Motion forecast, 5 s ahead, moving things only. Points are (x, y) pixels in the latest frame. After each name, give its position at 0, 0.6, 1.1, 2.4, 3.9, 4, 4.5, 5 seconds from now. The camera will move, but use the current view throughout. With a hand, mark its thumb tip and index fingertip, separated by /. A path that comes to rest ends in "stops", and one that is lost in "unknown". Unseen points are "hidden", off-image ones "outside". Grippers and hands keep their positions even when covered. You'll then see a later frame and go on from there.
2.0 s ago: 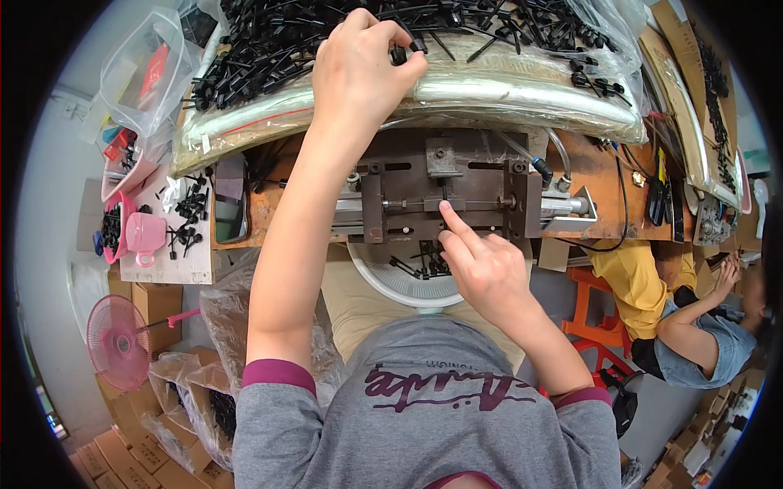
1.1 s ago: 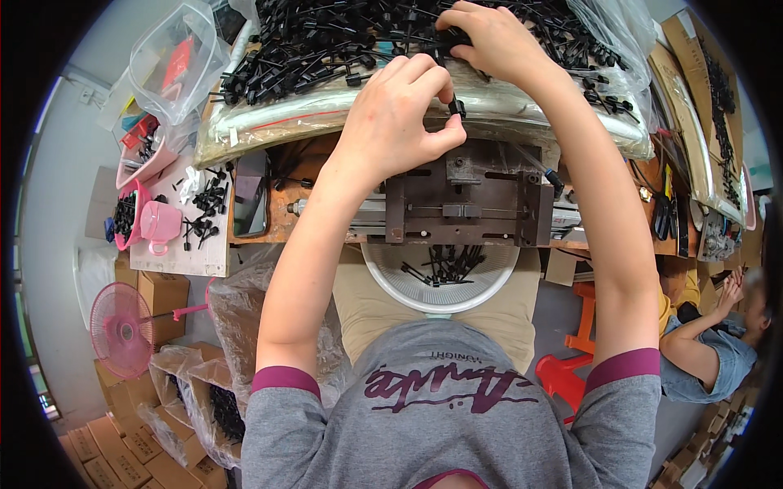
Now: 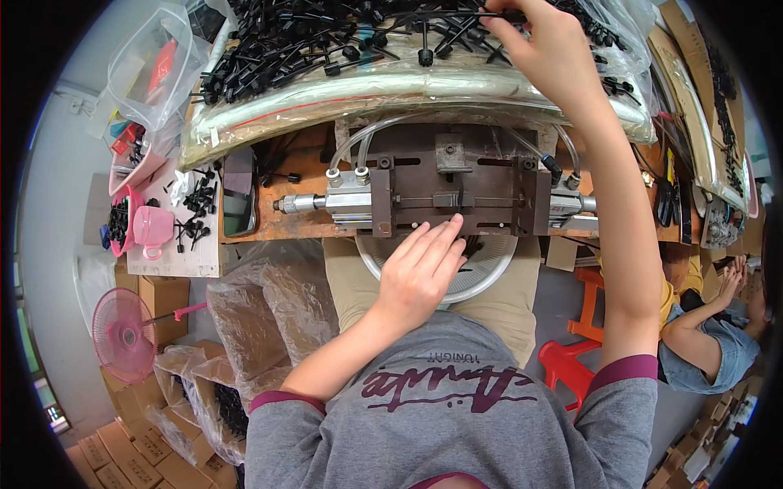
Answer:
black plastic stem with cap: (460, 202) (454, 194) (455, 218) hidden hidden hidden hidden hidden
black plastic stem with cap: (477, 15) (533, 87) (500, 238) (454, 191) hidden hidden hidden hidden
black plastic stem with cap: hidden hidden hidden (405, 59) (451, 190) (456, 191) (454, 194) (456, 209)
bunch of black plastic stems: hidden hidden hidden hidden hidden hidden (551, 103) (532, 208)
left hand: (460, 263)/(459, 244) (459, 253)/(455, 234) (456, 284)/(464, 255) (382, 53)/(392, 35) (453, 256)/(452, 241) (454, 254)/(455, 239) (462, 256)/(462, 226) (454, 263)/(462, 240)
right hand: (495, 22)/(500, 13) (559, 103)/(541, 91) (509, 223)/(491, 203) (464, 254)/(463, 241) (473, 23)/(481, 13) (481, 4)/(495, 2) (531, 104)/(527, 76) (522, 216)/(512, 190)

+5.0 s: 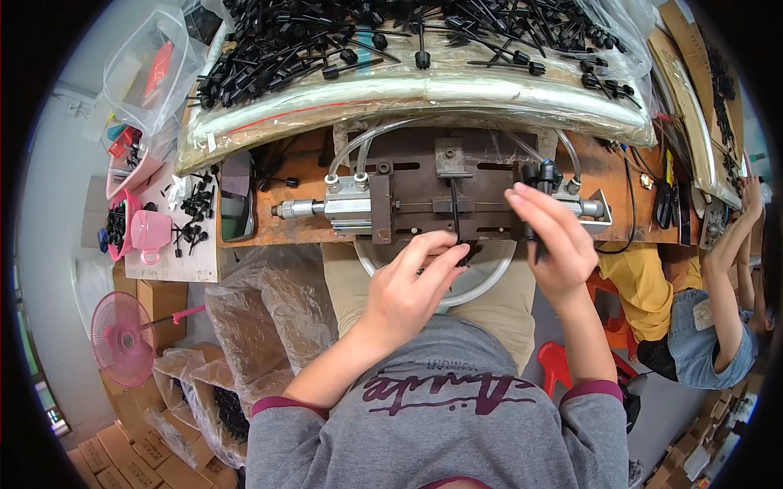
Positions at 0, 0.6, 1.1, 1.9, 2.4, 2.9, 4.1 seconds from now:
black plastic stem with cap: (455, 214) (454, 197) (461, 244) (436, 326) (421, 351) (421, 356) (445, 323)
bunch of black plastic stems: (532, 214) (529, 232) (521, 228) (493, 258) (492, 265) (490, 272) (504, 250)
left hand: (454, 269)/(462, 246) (455, 261)/(457, 239) (461, 277)/(457, 250) (466, 313)/(478, 292) (458, 331)/(464, 309) (457, 334)/(462, 314) (471, 296)/(477, 271)
right hand: (522, 221)/(512, 196) (507, 250)/(513, 242) (505, 248)/(501, 229) (490, 255)/(472, 254) (506, 239)/(476, 247) (498, 252)/(475, 262) (491, 258)/(492, 265)

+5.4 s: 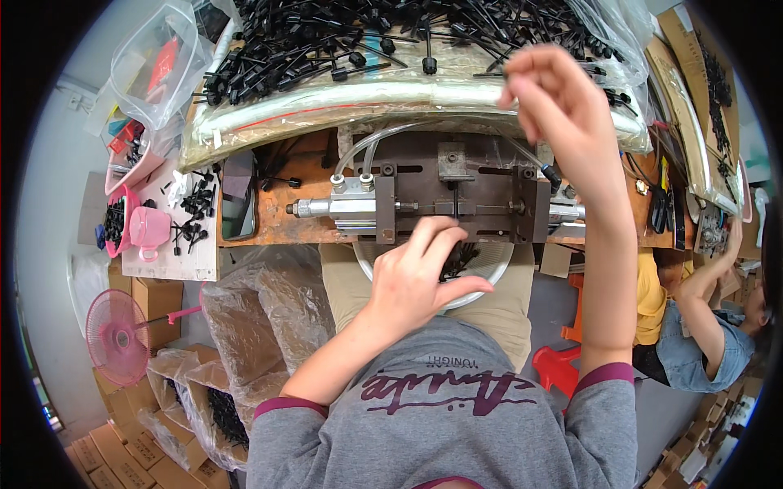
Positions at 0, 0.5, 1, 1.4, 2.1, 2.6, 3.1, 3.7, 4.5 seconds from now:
black plastic stem with cap: (495, 75) (448, 278) (450, 287) (452, 288) (468, 254) (479, 228) (445, 201) (455, 197) hidden
bunch of black plastic stems: hidden hidden hidden hidden hidden hidden hidden (504, 45) (511, 205)
left hand: (471, 255)/(458, 246) (443, 239)/(429, 275) (443, 248)/(422, 281) (444, 249)/(423, 282) (452, 260)/(425, 292) (443, 264)/(460, 235) (450, 265)/(449, 245) (454, 258)/(455, 243) (468, 298)/(482, 272)
right hand: (509, 84)/(497, 81) (458, 284)/(461, 273) (457, 292)/(461, 287) (460, 295)/(464, 289) (457, 307)/(461, 302) (487, 221)/(495, 209) (509, 60)/(494, 39) (508, 59)/(505, 46) (505, 196)/(485, 196)

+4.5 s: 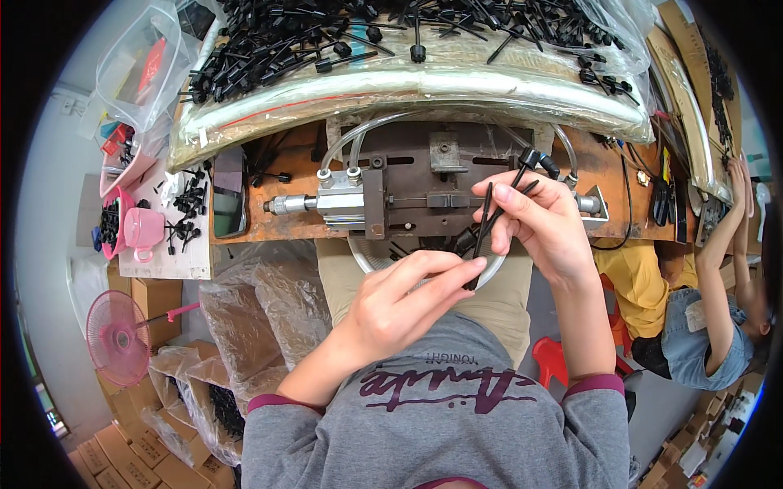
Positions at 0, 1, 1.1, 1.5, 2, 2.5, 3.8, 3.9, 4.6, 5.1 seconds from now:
black plastic stem with cap: (482, 232) (472, 239) (455, 221) (448, 195) (448, 200) hidden hidden hidden hidden hidden
bunch of black plastic stems: (507, 198) (507, 213) (514, 208) (528, 227) (520, 272) (497, 276) (500, 261) (502, 264) (503, 271) (496, 272)
left hand: (462, 295)/(476, 269) (451, 293)/(457, 270) (448, 281)/(452, 257) (447, 255)/(450, 235) (465, 278)/(473, 245) (461, 334)/(477, 310) (443, 253)/(446, 234) (443, 253)/(446, 234) (470, 326)/(488, 304) (466, 323)/(479, 302)
right hand: (499, 188)/(478, 189) (490, 217)/(477, 208) (493, 215)/(483, 199) (524, 230)/(512, 203) (523, 252)/(533, 246) (519, 239)/(497, 252) (536, 232)/(517, 230) (536, 231)/(519, 233) (521, 235)/(514, 243) (510, 246)/(502, 237)

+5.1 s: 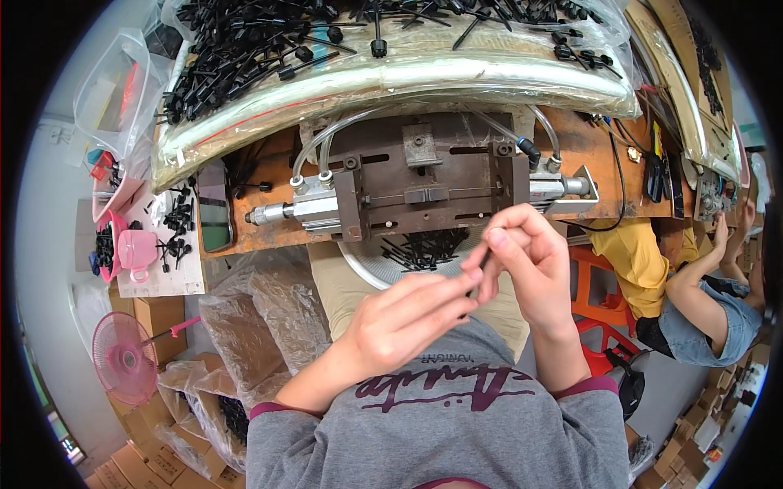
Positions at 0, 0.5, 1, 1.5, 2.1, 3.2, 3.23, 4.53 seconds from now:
bunch of black plastic stems: (481, 265) (428, 185) (420, 186) hidden hidden hidden hidden hidden
white plastic basket: (416, 257) (416, 257) (416, 257) (420, 263) (411, 269) (382, 285) (384, 283) (417, 261)
smartphone: (214, 207) (214, 207) (214, 207) (214, 207) (215, 177) (214, 204) stops
left hand: (455, 319)/(465, 298) (433, 248)/(434, 230) (428, 252)/(426, 233) (319, 250)/(314, 240) (230, 182)/(205, 178) (417, 328)/(427, 320) (417, 326)/(427, 318) (400, 51)/(393, 34)
right hand: (492, 237)/(484, 228) (456, 292)/(452, 270) (444, 287)/(443, 276) (430, 306)/(421, 290) (419, 312)/(418, 292) (409, 445)/(384, 440) (406, 437)/(383, 431) outside

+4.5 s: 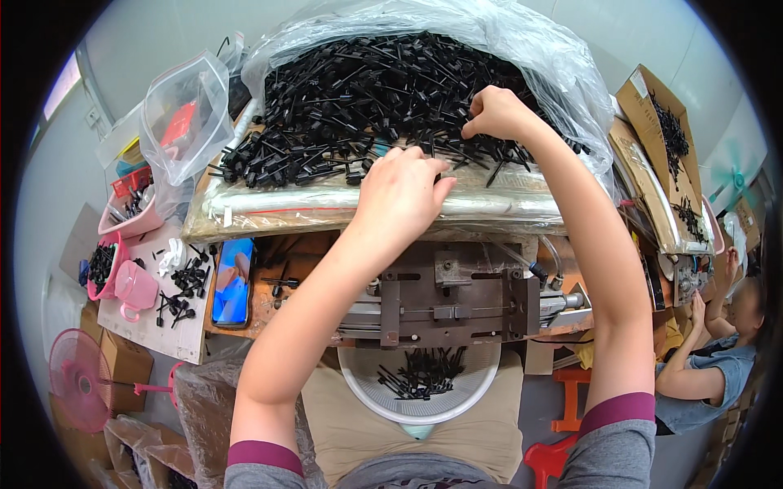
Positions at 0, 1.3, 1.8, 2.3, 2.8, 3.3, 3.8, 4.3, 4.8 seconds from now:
black plastic stem with cap: (450, 169) (452, 301) (453, 302) (456, 333) hidden hidden hidden hidden hidden
black plastic stem with cap: hidden (585, 152) (532, 297) (474, 342) (452, 305) (452, 315) (451, 365) hidden hidden
black plastic stem with cap: hidden (542, 185) (507, 360) (487, 390) (511, 357) (505, 359) (506, 358) (481, 379) (450, 307)
black plastic stem with cap: hidden (574, 172) (528, 323) (503, 360) (540, 335) (537, 334) (538, 335) (508, 350) (543, 302)
left hand: (446, 181)/(441, 165) (452, 360)/(455, 342) (452, 363)/(454, 345) (465, 388)/(475, 365) (449, 363)/(454, 344) (446, 365)/(455, 344) (440, 409)/(444, 385) (460, 418)/(467, 383) (448, 366)/(454, 347)
right hand: (465, 137)/(478, 120) (568, 161)/(557, 149) (514, 319)/(512, 314) (494, 359)/(492, 346) (538, 337)/(537, 319) (537, 333)/(534, 319) (539, 333)/(535, 320) (517, 338)/(509, 327) (575, 329)/(557, 287)

